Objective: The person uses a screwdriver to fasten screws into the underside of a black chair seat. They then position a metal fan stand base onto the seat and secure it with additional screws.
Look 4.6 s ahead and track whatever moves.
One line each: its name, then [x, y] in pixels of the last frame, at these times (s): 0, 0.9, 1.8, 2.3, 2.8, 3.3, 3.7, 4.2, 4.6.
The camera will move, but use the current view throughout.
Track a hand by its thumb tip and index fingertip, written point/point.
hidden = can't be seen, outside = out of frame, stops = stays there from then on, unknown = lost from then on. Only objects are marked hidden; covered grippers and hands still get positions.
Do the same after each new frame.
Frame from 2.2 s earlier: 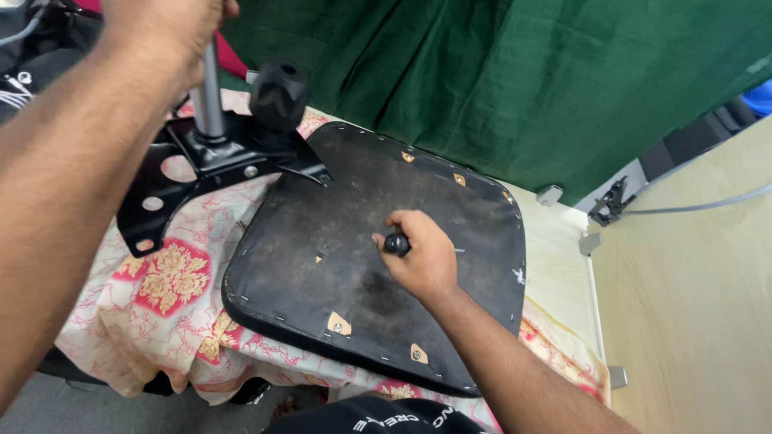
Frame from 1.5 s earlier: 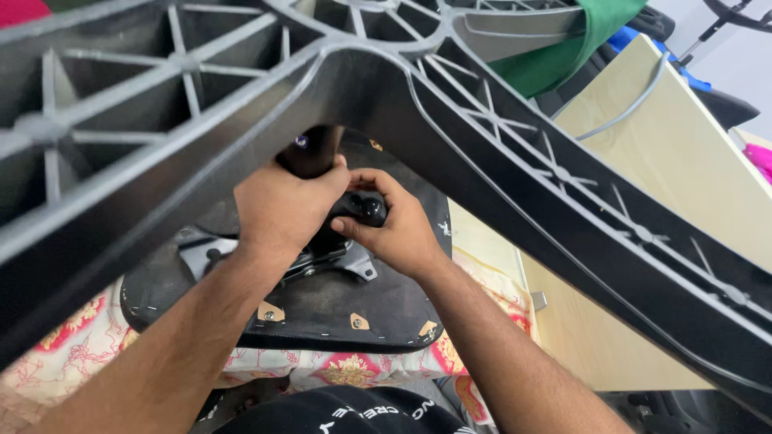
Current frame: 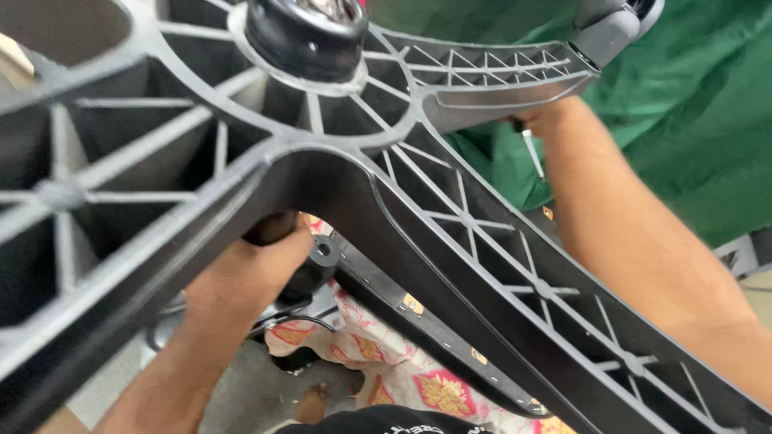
black star chair base with gas lift and mounting plate: [275, 217] [370, 324] [396, 238] [380, 237] [369, 242] [392, 214] [373, 226] [376, 249] [382, 247]
black-handled screwdriver: [526, 133] [423, 370] [440, 302] [425, 303] [417, 301] [438, 386] [399, 389] [402, 403] [406, 396]
left hand: [306, 230]/[294, 216] [424, 348]/[438, 292] [452, 275]/[471, 222] [458, 274]/[459, 199] [455, 266]/[449, 188] [432, 253]/[442, 195] [424, 255]/[433, 185] [441, 268]/[441, 207] [439, 260]/[440, 209]
right hand: [510, 77]/[510, 80] [398, 323]/[419, 313] [422, 222]/[444, 237] [399, 239]/[428, 225] [383, 238]/[412, 230] [398, 363]/[448, 348] [373, 374]/[421, 372] [366, 341]/[415, 352] [371, 337]/[423, 346]

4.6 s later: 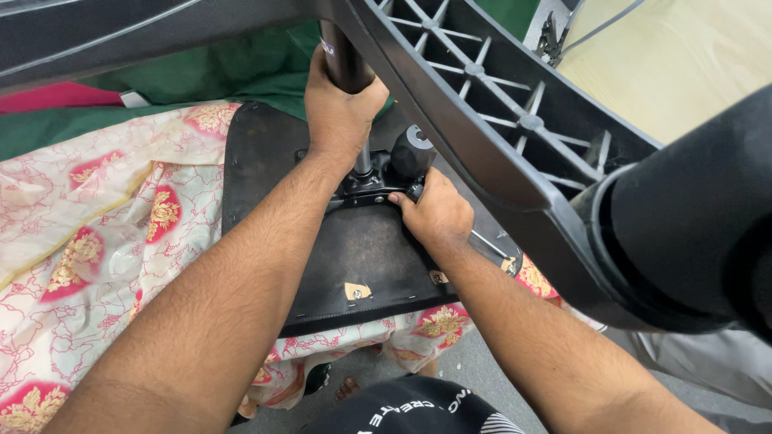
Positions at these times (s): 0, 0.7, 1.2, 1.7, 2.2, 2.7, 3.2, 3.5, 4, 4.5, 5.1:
black star chair base with gas lift and mounting plate: [346, 60] [347, 58] [348, 59] [363, 80] [355, 79] stops
black-handled screwdriver: [439, 211] [421, 217] [445, 248] [448, 252] [416, 287] [368, 280] [346, 267] [348, 246] [375, 226] [390, 233] [359, 224]
small metal screw: [207, 247] [207, 247] [207, 247] [207, 247] [207, 247] [234, 251] [229, 253] [252, 247] [295, 238] [304, 236] [313, 234]
left hand: [383, 78]/[357, 52] [392, 79]/[351, 34] [391, 74]/[356, 39] [390, 108]/[348, 60] [174, 270]/[166, 259] [211, 259]/[232, 246] [210, 253]/[225, 249] [192, 234]/[199, 228] [298, 237]/[294, 234] [305, 240]/[312, 232] [315, 237]/[311, 233]
right hand: [388, 197]/[422, 176] [413, 221]/[421, 196] [431, 252]/[448, 215] [431, 258]/[446, 228] [381, 284]/[386, 263] [327, 276]/[336, 255] [317, 268]/[329, 247] [321, 245]/[332, 229] [342, 207]/[354, 182] [357, 216]/[367, 189] [360, 218]/[363, 170]

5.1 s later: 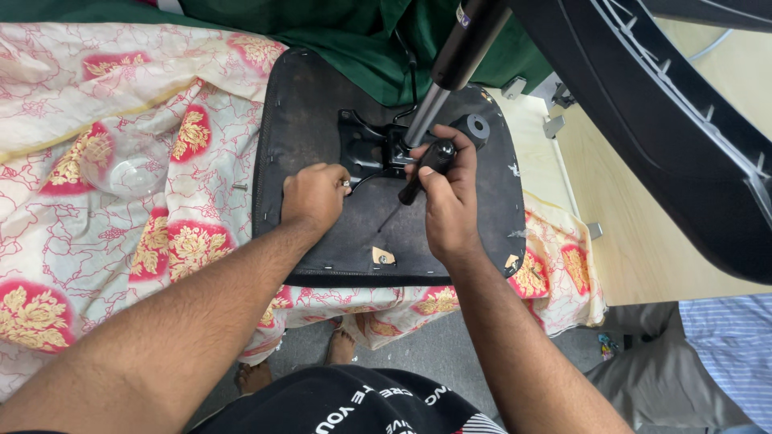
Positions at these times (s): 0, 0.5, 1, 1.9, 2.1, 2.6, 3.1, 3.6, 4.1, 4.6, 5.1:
black-handled screwdriver: [420, 178] [404, 147] [383, 140] [383, 129] [378, 132] [374, 131] [375, 140] [377, 155] [365, 146] [367, 152] [366, 153]
right hand: [424, 172]/[437, 129] [406, 144]/[432, 99] [375, 140]/[399, 98] [372, 102]/[388, 78] [388, 107]/[380, 91] [365, 140]/[368, 111] [363, 133]/[389, 108] [381, 135]/[404, 128] [370, 154]/[369, 131] [367, 130]/[405, 124] [369, 124]/[397, 131]

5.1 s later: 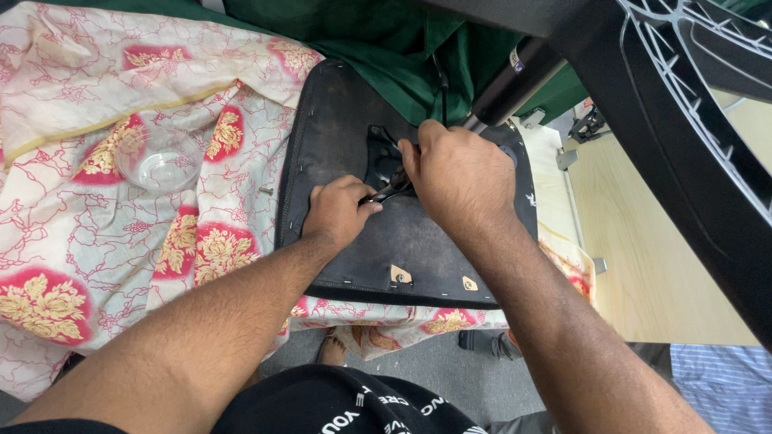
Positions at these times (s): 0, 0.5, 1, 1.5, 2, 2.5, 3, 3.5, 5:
right hand: [407, 153]/[434, 162] [399, 152]/[426, 153] [396, 162]/[420, 160] [392, 160]/[411, 160] [378, 157]/[412, 156] [375, 172]/[388, 155] [380, 169]/[393, 153] [390, 171]/[394, 149] [387, 165]/[392, 143]

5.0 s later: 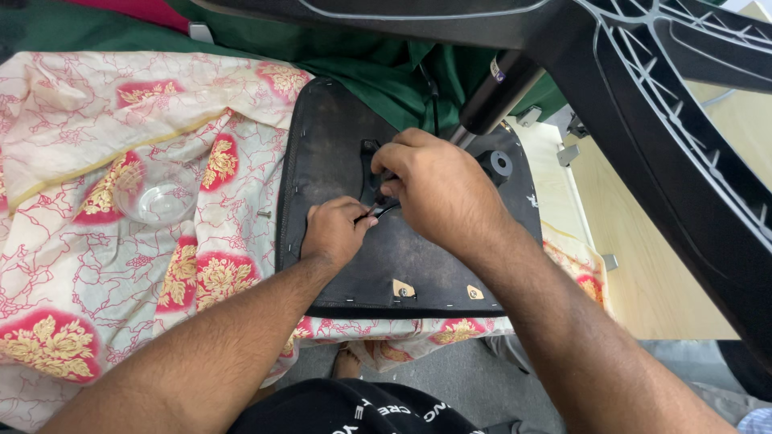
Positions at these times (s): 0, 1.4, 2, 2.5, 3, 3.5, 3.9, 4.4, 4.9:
right hand: [376, 180]/[380, 158] [395, 189]/[390, 161] [369, 194]/[370, 163] [380, 194]/[382, 169] [380, 192]/[384, 169] [379, 188]/[380, 174] [378, 189]/[383, 163] [380, 190]/[387, 164] [395, 190]/[392, 160]

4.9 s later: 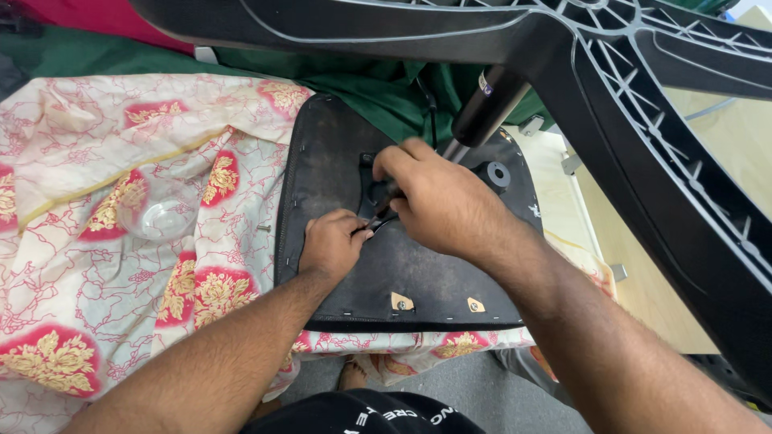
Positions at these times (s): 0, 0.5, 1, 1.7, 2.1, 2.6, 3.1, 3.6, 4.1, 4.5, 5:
black-handled screwdriver: [391, 193] [375, 203] [386, 199] [393, 199] [393, 200] [393, 201] [392, 204] [392, 205] [386, 205] [399, 213] [387, 213]
right hand: [388, 205]/[384, 176] [382, 220]/[372, 193] [381, 197]/[380, 165] [383, 189]/[401, 180] [381, 206]/[397, 186] [387, 189]/[406, 183] [386, 190]/[409, 185] [392, 196]/[404, 176] [380, 199]/[403, 178] [395, 178]/[415, 183] [395, 192]/[410, 178]

